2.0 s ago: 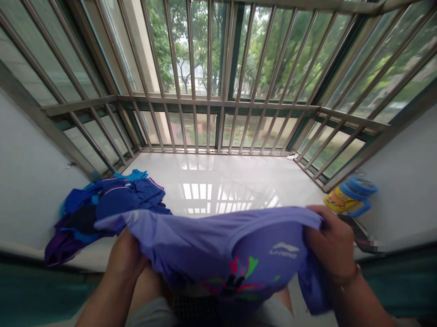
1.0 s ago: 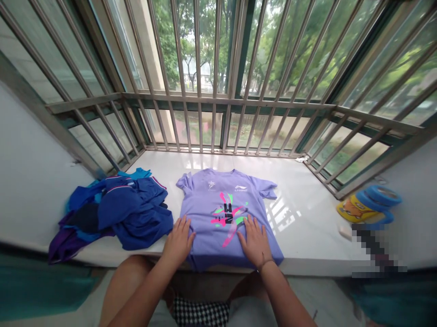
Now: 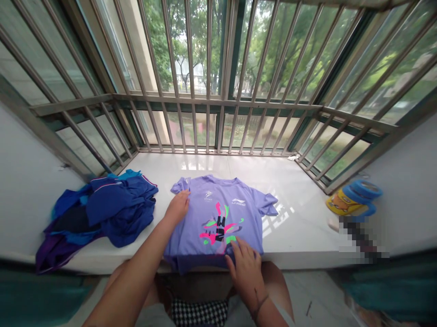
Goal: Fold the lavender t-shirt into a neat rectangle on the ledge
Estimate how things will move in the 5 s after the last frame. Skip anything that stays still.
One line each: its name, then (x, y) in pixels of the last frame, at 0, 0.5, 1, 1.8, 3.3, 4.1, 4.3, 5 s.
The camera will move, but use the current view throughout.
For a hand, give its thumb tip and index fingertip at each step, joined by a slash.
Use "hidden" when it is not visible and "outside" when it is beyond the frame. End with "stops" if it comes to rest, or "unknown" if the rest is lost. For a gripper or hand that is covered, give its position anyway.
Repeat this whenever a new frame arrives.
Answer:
lavender t-shirt: (217, 224) (215, 226) (216, 230) (218, 233) (216, 236) (221, 239) stops
left hand: (186, 199)/(189, 192) (182, 207)/(172, 201) (178, 214)/(172, 215) (194, 213)/(191, 202) (210, 211)/(202, 198) (241, 205)/(236, 207) stops
right hand: (229, 255)/(230, 241) (239, 235)/(242, 222) (241, 244)/(244, 235) (274, 213)/(276, 216) (225, 218)/(231, 206) (243, 212)/(242, 213) stops

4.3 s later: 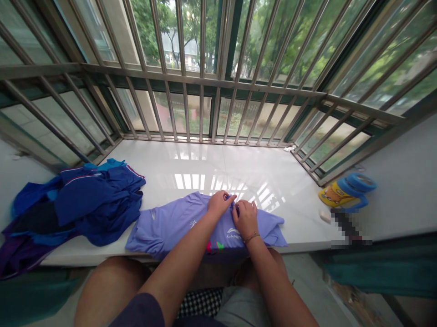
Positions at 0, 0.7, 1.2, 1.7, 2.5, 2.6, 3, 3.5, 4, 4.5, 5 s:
left hand: (234, 196)/(228, 198) (233, 199)/(229, 200) (230, 198)/(227, 200) (230, 198)/(227, 200) (229, 197)/(226, 201) (229, 198)/(226, 201) (230, 198)/(226, 201) (227, 197)/(224, 199) (224, 207)/(221, 205) (232, 210)/(232, 197) (227, 215)/(228, 203)
right hand: (235, 207)/(234, 206) (235, 207)/(234, 207) (252, 210)/(255, 208) (285, 220)/(288, 221) (280, 227)/(283, 232) (279, 229)/(281, 234) (278, 229)/(281, 230) (300, 229)/(297, 232) (279, 234)/(282, 236) (266, 211)/(266, 205) (237, 198)/(239, 190)

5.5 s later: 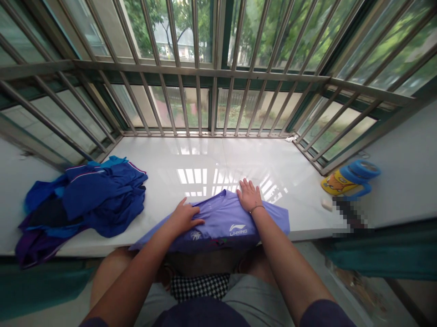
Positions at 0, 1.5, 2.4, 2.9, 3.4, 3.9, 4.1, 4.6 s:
lavender t-shirt: (217, 229) (213, 216) (211, 213) (217, 212) stops
left hand: (203, 221)/(199, 217) (194, 173)/(187, 175) (202, 187)/(197, 176) (232, 170)/(227, 174) (227, 173)/(227, 172) (233, 176)/(229, 168) (232, 178)/(230, 170) (230, 179)/(229, 172)
right hand: (238, 190)/(240, 182) (234, 177)/(237, 178) (213, 193)/(215, 181) (261, 182)/(262, 182) (265, 181)/(266, 184) stops

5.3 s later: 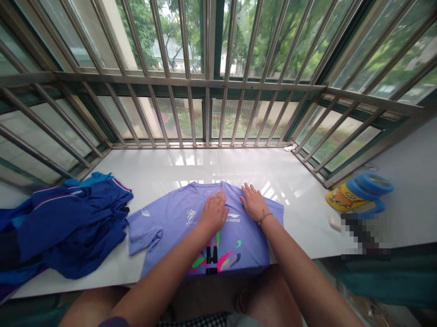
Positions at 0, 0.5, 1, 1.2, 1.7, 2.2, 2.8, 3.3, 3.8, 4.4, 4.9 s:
left hand: (226, 208)/(226, 196) (223, 233)/(222, 216) (227, 195)/(227, 186) (227, 194)/(226, 185) (230, 197)/(227, 185) (230, 198)/(228, 185) (163, 235)/(166, 219) (165, 220)/(169, 207) (151, 200)/(145, 195) (185, 211)/(184, 199) (169, 216)/(170, 212)
right hand: (241, 198)/(241, 188) (240, 195)/(242, 186) (240, 195)/(242, 186) (240, 195)/(241, 186) (269, 193)/(274, 187) (269, 217)/(271, 205) (273, 211)/(275, 200) (228, 216)/(231, 202) (226, 198)/(229, 187) unknown

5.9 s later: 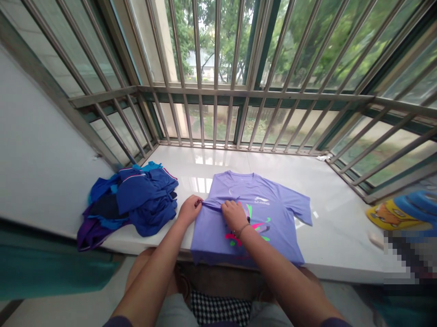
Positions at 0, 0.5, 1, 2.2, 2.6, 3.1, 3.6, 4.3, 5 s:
left hand: (199, 204)/(203, 203) (207, 207)/(204, 199) (201, 204)/(208, 198) (197, 202)/(203, 202) (198, 203)/(202, 203) (211, 211)/(213, 201) (220, 205)/(224, 199) (235, 223)/(233, 209) (215, 213)/(213, 200)
right hand: (223, 210)/(222, 210) (219, 205)/(215, 203) (215, 216)/(214, 210) (234, 207)/(233, 208) (234, 211)/(234, 212) (230, 214)/(230, 215) (234, 181)/(231, 179) (230, 172)/(230, 170) (227, 172)/(227, 169)

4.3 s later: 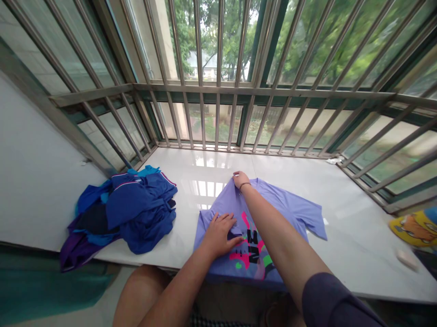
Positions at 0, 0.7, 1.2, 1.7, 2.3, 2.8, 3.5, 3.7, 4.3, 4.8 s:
left hand: (240, 238)/(238, 220) (217, 225)/(215, 209) (210, 230)/(203, 231) (205, 225)/(202, 228) (198, 216)/(201, 208) (194, 211)/(200, 211) (202, 219)/(205, 211) (202, 221)/(203, 214) (222, 232)/(223, 215) (221, 233)/(223, 216)
right hand: (233, 177)/(233, 175) (230, 177)/(230, 174) (233, 192)/(237, 194) (234, 207)/(235, 209) (233, 214)/(238, 205) (236, 222)/(237, 212) (235, 222)/(237, 211) (235, 223)/(237, 211) (224, 219)/(226, 204) (226, 185)/(229, 176)

